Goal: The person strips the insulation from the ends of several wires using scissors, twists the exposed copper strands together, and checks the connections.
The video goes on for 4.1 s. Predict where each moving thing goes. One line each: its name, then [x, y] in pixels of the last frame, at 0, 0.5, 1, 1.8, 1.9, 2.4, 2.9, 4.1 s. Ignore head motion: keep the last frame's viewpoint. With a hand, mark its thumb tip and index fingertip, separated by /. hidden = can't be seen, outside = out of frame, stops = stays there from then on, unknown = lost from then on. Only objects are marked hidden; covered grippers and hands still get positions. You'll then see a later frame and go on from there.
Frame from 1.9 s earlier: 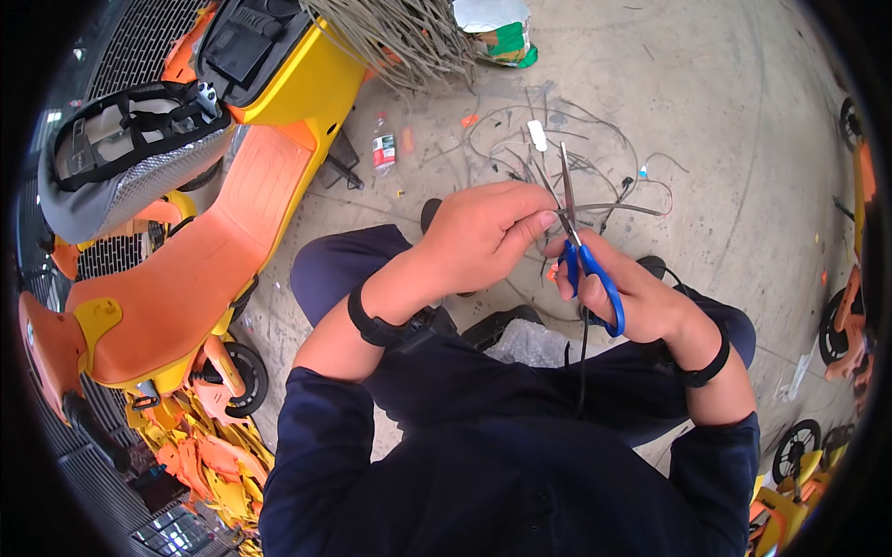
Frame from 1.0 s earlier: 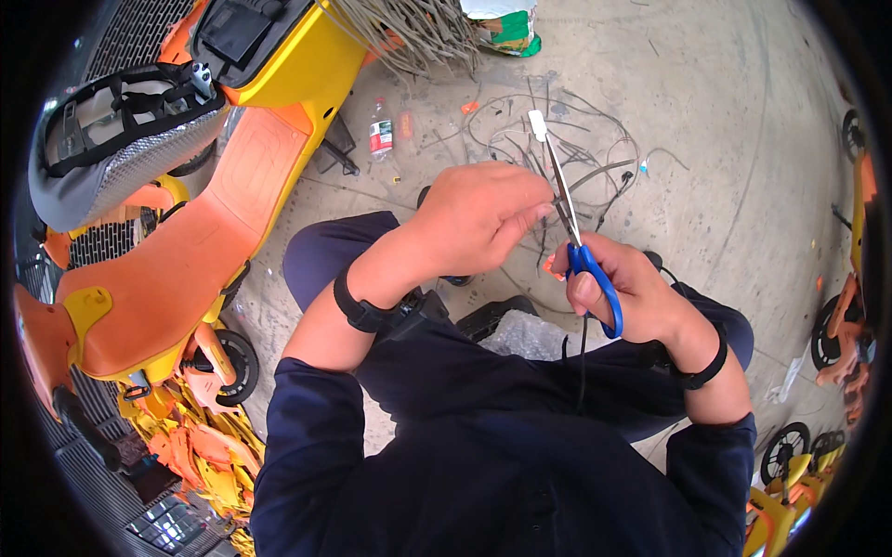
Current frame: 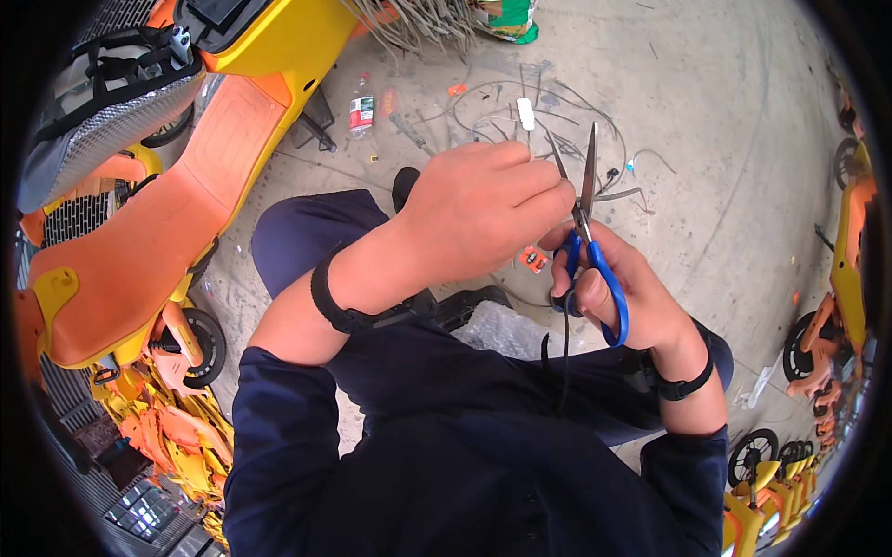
grey sheathed cable: [574, 203] [575, 197] [564, 186] [572, 200] [568, 196] [566, 197] [574, 199] [565, 206]
left hand: [530, 209]/[562, 195] [525, 207]/[562, 189] [547, 198]/[549, 188] [528, 212]/[551, 199] [525, 211]/[550, 195] [524, 205]/[547, 191] [526, 222]/[558, 201] [537, 217]/[551, 199]
right hand: [572, 280]/[552, 252] [576, 279]/[566, 278] [548, 288]/[570, 268] [556, 289]/[566, 274] [550, 288]/[570, 276] [571, 281]/[559, 275] [568, 285]/[560, 278] [553, 303]/[555, 262]

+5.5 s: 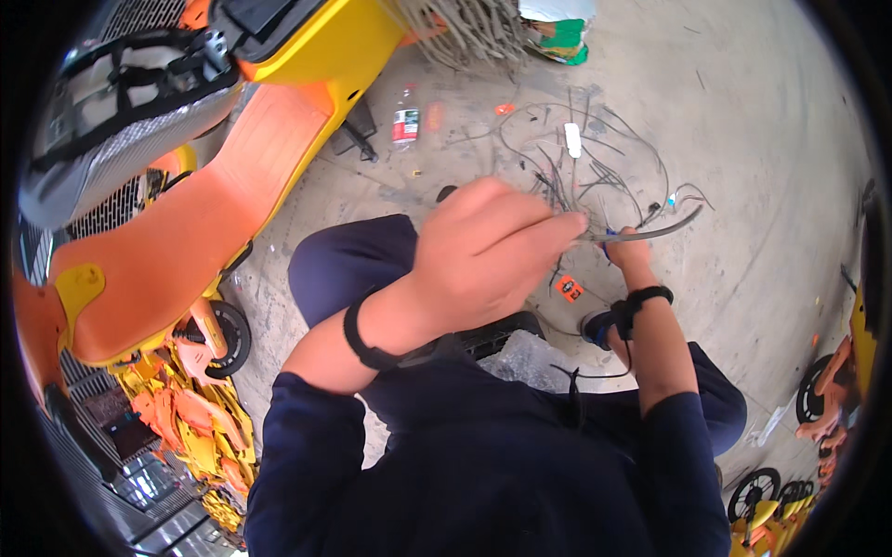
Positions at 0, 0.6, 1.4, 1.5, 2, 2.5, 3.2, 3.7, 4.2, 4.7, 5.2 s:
blue-handled scissors: [609, 240] [591, 236] [588, 234] [583, 231] [611, 268] stops
grey sheathed cable: [585, 237] [537, 211] [546, 218] [539, 211] [556, 183] [613, 280] [645, 292] [635, 290] [635, 308] [623, 285] [616, 293]
left hand: [540, 241]/[579, 220] [513, 215]/[537, 185] [528, 220]/[547, 195] [520, 217]/[534, 192] [530, 195]/[544, 172] [572, 276]/[611, 267] [629, 304]/[647, 279] [610, 298]/[629, 286] [566, 309]/[628, 301] [583, 277]/[614, 269] [597, 295]/[587, 286]
right hand: [595, 241]/[618, 238] [572, 250]/[592, 247] [574, 252]/[582, 247] [578, 247]/[580, 246] [756, 195]/[760, 207] [650, 299]/[650, 279] [643, 314]/[655, 305] [654, 282]/[657, 285] [655, 279]/[651, 338] [650, 286]/[613, 315] [632, 303]/[628, 286]

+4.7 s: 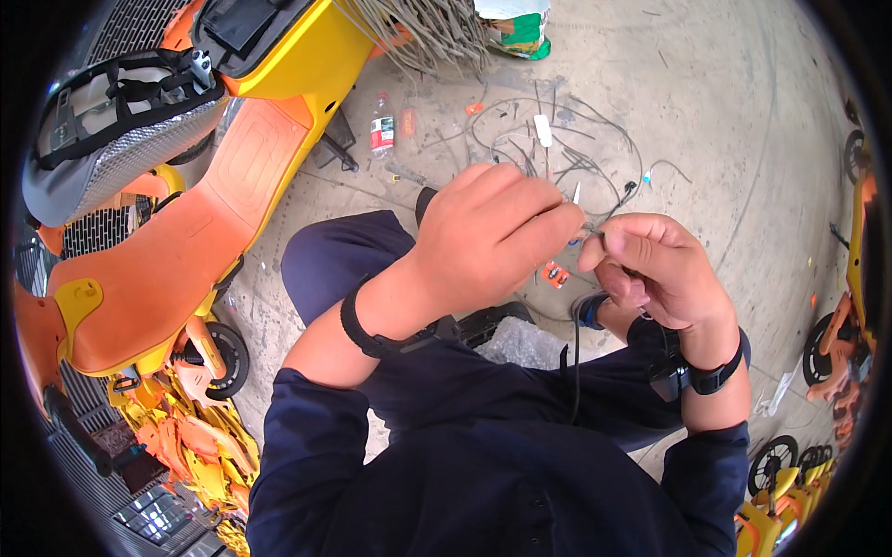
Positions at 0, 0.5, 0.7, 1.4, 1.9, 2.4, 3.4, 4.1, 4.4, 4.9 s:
grey sheathed cable: [588, 230] [584, 240] [585, 242] [583, 222] [587, 235] [580, 229] [415, 239] [468, 212] [574, 226] [495, 349]
thin red wire: hidden hidden hidden hidden hidden hidden [537, 262] [569, 187] [559, 254] [537, 350]
left hand: [550, 230]/[574, 212] [565, 244]/[554, 236] [575, 243]/[553, 255] [562, 227]/[571, 217] [548, 240]/[576, 228] [555, 234]/[566, 220] [410, 242]/[411, 237] [509, 238]/[570, 236] [556, 231]/[575, 209] [490, 366]/[465, 353]
right hand: [614, 228]/[583, 260] [602, 250]/[593, 231] [608, 253]/[598, 229] [598, 237]/[604, 231] [605, 217]/[611, 274] [587, 242]/[580, 240] [651, 294]/[658, 285] [594, 203]/[595, 199] [573, 237]/[578, 239] [573, 361]/[583, 350]

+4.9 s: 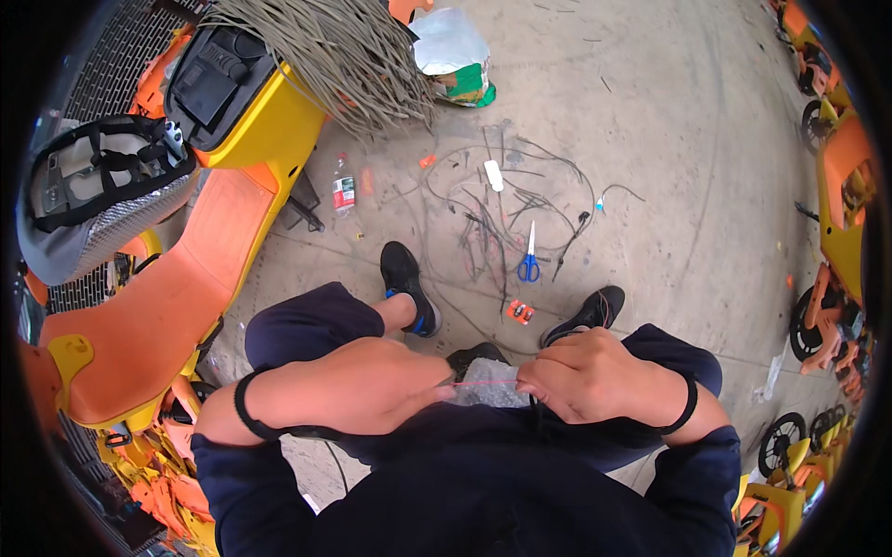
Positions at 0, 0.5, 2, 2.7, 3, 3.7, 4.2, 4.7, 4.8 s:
grey sheathed cable: [449, 386] [291, 434] [390, 373] [136, 326] [268, 295] [407, 284] [324, 223] [406, 237] [415, 228]
thin red wire: [488, 383] [421, 436] [487, 379] [343, 306] [407, 278] [496, 240] [487, 203] [609, 171] [621, 169]
left hand: [446, 401]/[424, 392] [294, 452]/[286, 447] [412, 392]/[395, 403] [138, 321]/[147, 341] [268, 281]/[275, 302] [421, 221]/[461, 235] [338, 219]/[356, 243] [390, 241]/[394, 248] [402, 241]/[403, 245]
right hand: [525, 389]/[533, 378] [533, 422]/[541, 406] [544, 378]/[548, 369] [725, 241]/[708, 251] [646, 147]/[641, 132] [540, 263]/[543, 265] [630, 205]/[633, 213] [709, 151]/[704, 153] [702, 146]/[698, 148]

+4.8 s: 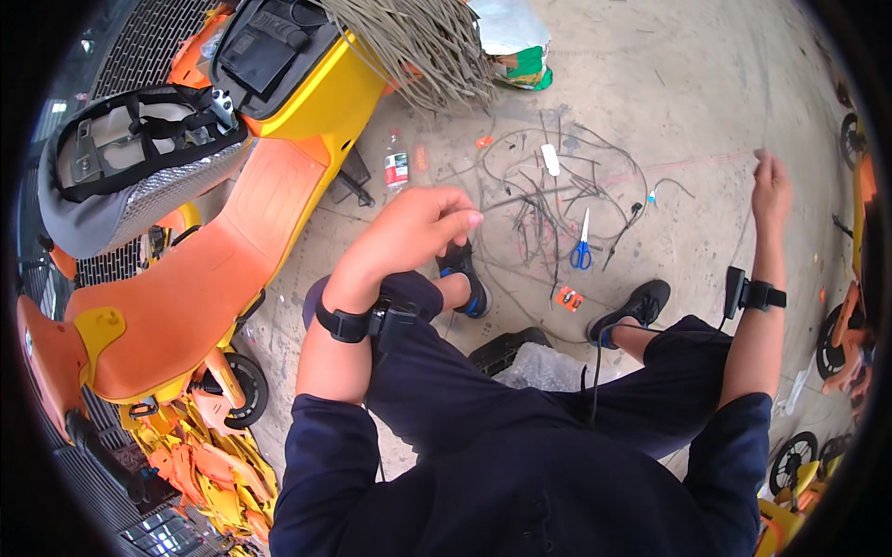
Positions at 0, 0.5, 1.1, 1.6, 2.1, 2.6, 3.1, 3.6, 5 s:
blue-handled scissors: [583, 242] [583, 242] [582, 243] [619, 191] [562, 277] [570, 231] [572, 239] [581, 239] [610, 234]
grey sheathed cable: [486, 210] [500, 204] [497, 188] [523, 162] [551, 195] [582, 223] [588, 231] [594, 231] [600, 231]
left hand: [473, 222]/[472, 227] [499, 215]/[501, 204] [493, 202]/[496, 192] [514, 174]/[524, 168] [540, 207]/[546, 193] [575, 242]/[574, 218] [563, 246]/[576, 223] [563, 242]/[583, 222] [572, 241]/[594, 225]
right hand: [754, 150]/[750, 151] [576, 254]/[585, 250] [572, 261]/[584, 258] [621, 233]/[622, 204] [600, 334]/[582, 285] [618, 307]/[583, 255] [602, 314]/[583, 271] [607, 307]/[584, 272] [614, 299]/[584, 268]

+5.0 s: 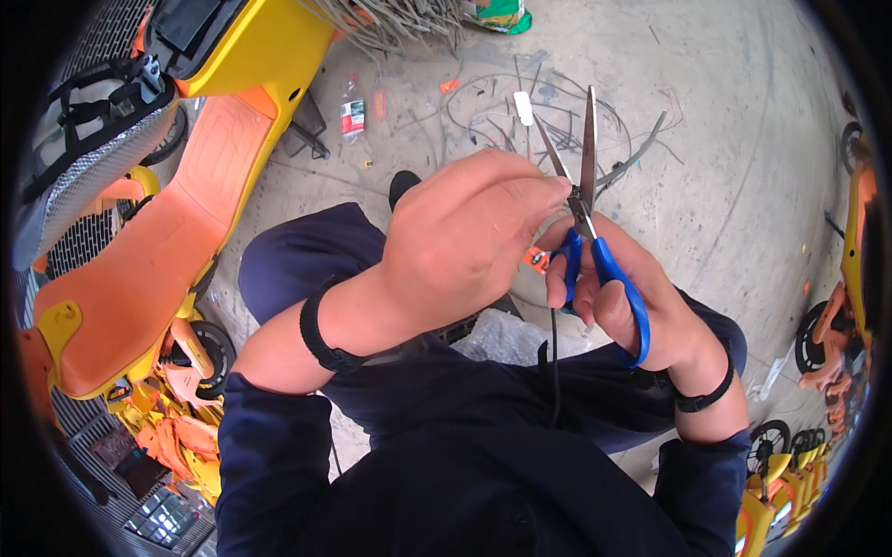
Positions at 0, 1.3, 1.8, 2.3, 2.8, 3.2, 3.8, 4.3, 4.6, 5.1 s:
blue-handled scissors: [585, 226] [588, 232] [589, 238] [589, 236] [590, 241] [587, 242] stops
grey sheathed cable: [574, 196] [573, 199] [573, 199] [573, 197] [577, 210] [569, 198] [575, 215] [570, 202] [566, 208] [568, 217]
left hand: [535, 205]/[566, 187] [547, 211]/[556, 188] [549, 211]/[558, 188] [549, 209]/[557, 190] [548, 219]/[563, 197] [544, 209]/[555, 185] [553, 217]/[560, 203] [544, 207]/[551, 193] [543, 200]/[537, 211] [552, 213]/[542, 225]
right hand: [587, 297]/[551, 242] [566, 314]/[552, 248] [553, 318]/[568, 264] [552, 321]/[557, 257] [558, 327]/[559, 258] [546, 328]/[563, 277] [557, 342]/[556, 258] [545, 339]/[564, 283] [544, 345]/[557, 268] [545, 345]/[557, 265]

